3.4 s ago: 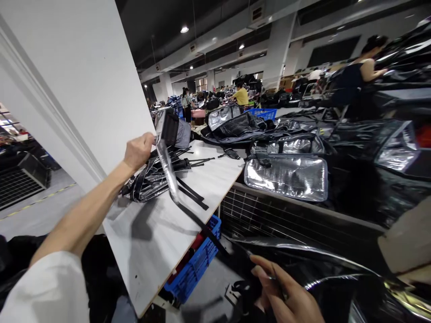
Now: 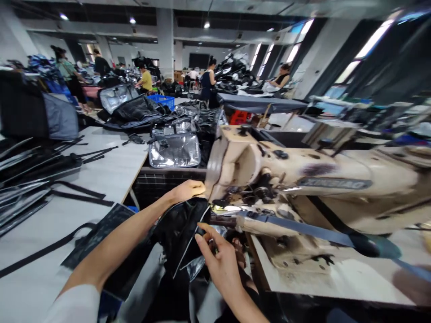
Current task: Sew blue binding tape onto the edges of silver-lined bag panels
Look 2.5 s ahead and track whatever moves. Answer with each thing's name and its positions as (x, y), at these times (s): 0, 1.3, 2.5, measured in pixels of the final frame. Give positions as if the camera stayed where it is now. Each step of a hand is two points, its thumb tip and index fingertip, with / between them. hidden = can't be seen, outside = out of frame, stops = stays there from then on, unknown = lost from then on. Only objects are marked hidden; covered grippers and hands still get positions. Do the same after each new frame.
black silver-lined bag panel with strap: (176, 238) (165, 295) (186, 243)
small metal thread snips: (207, 240) (212, 291) (226, 233)
left hand: (203, 188)/(201, 192) (181, 280)/(185, 280) (216, 215)/(207, 222)
right hand: (200, 237)/(198, 228) (185, 292)/(183, 281) (213, 221)/(213, 245)

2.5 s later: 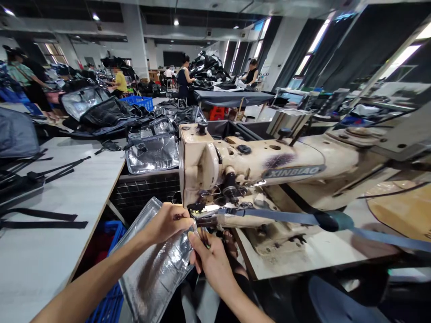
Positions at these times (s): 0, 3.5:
black silver-lined bag panel with strap: (156, 265) (140, 247)
small metal thread snips: (204, 239) (148, 267)
right hand: (189, 230)/(192, 255) (109, 278)/(120, 248)

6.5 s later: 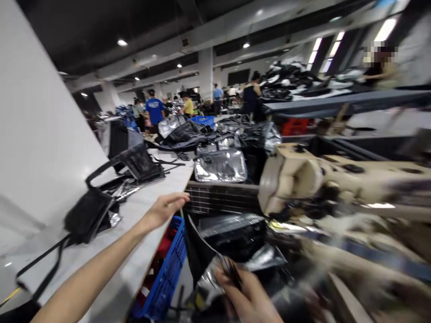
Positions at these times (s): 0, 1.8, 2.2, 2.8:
black silver-lined bag panel with strap: (210, 269) (246, 252) (241, 253) (238, 256)
small metal thread snips: (231, 272) (299, 245) (269, 261) (265, 267)
right hand: (217, 266)/(219, 279) (281, 229)/(268, 237) (256, 253)/(255, 244) (261, 262)/(252, 247)

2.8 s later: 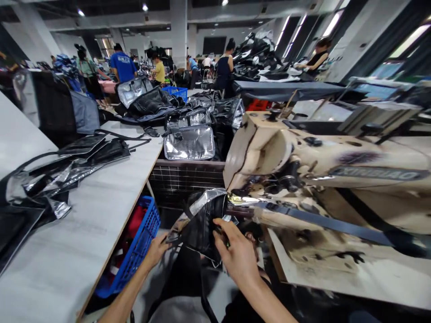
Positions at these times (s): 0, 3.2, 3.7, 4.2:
black silver-lined bag panel with strap: (201, 229) (174, 224) stops
black silver-lined bag panel with strap: hidden (5, 261) outside hidden
left hand: (173, 243)/(176, 237) (85, 236)/(81, 231) unknown

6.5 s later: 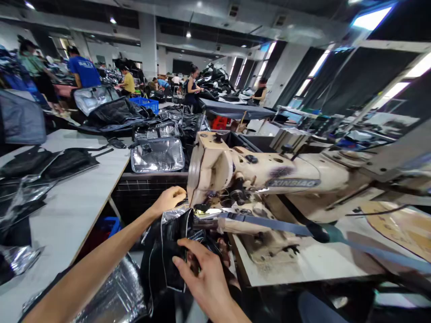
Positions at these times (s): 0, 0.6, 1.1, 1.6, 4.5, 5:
black silver-lined bag panel with strap: (165, 256) (155, 246) (153, 288) (128, 276) (142, 250) (142, 250)
small metal thread snips: (194, 263) (183, 267) (210, 319) hidden hidden hidden
left hand: (184, 193)/(184, 196) (98, 283)/(117, 277) unknown
right hand: (178, 257)/(177, 245) (175, 262)/(167, 249) (193, 300)/(184, 292) (196, 252)/(196, 255) unknown

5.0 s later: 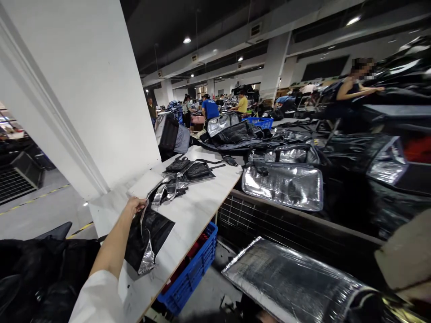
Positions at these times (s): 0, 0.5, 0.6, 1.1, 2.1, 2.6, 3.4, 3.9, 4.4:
black silver-lined bag panel with strap: (150, 198) (122, 155) (190, 175) outside outside outside outside outside (307, 310)

